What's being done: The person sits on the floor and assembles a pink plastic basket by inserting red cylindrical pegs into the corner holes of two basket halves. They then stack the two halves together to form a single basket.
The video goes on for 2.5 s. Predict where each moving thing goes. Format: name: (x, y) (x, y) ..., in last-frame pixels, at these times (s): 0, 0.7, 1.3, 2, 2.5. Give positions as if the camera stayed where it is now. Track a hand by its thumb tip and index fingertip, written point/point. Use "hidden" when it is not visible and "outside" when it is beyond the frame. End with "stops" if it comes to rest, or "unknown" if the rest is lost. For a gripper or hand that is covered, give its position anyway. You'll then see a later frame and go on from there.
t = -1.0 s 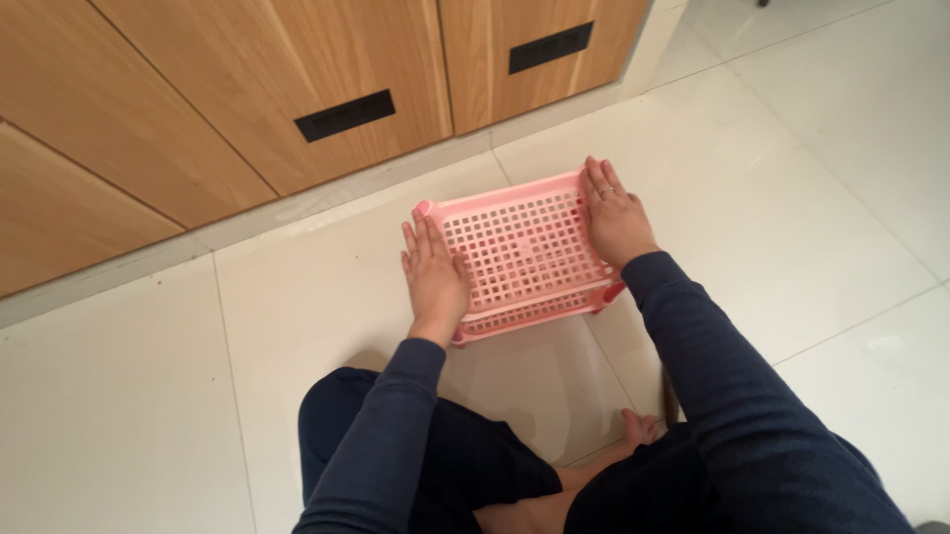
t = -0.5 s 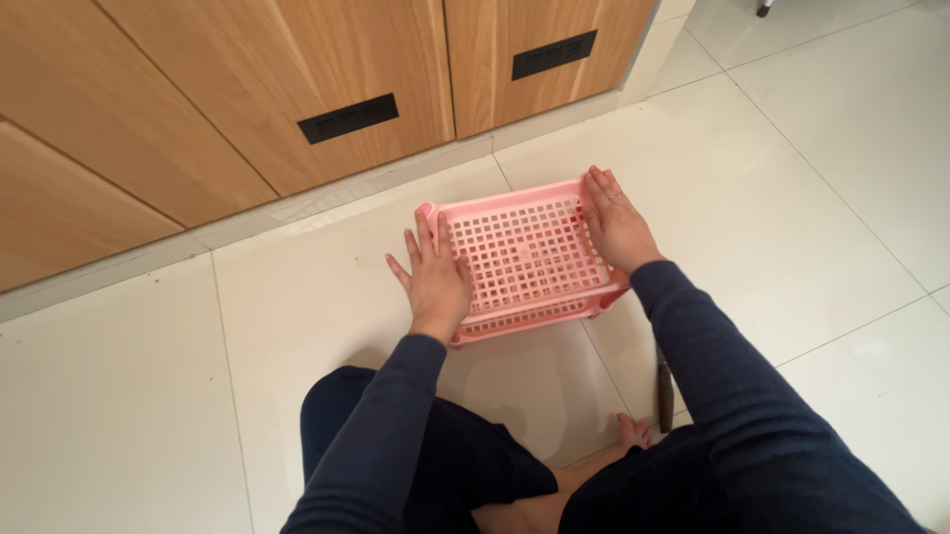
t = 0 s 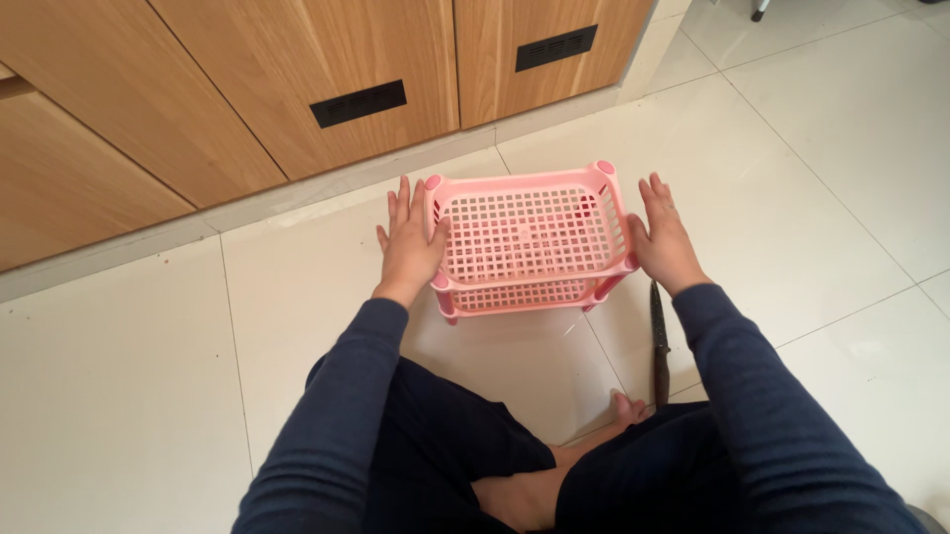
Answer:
left hand: (448, 222)/(421, 182) (448, 171)/(432, 154) (448, 160)/(445, 167) (446, 150)/(440, 135) (448, 239)/(438, 217)
right hand: (631, 217)/(642, 181) (620, 210)/(629, 232) (612, 187)/(635, 187) (609, 142)/(622, 132) (619, 207)/(622, 214)

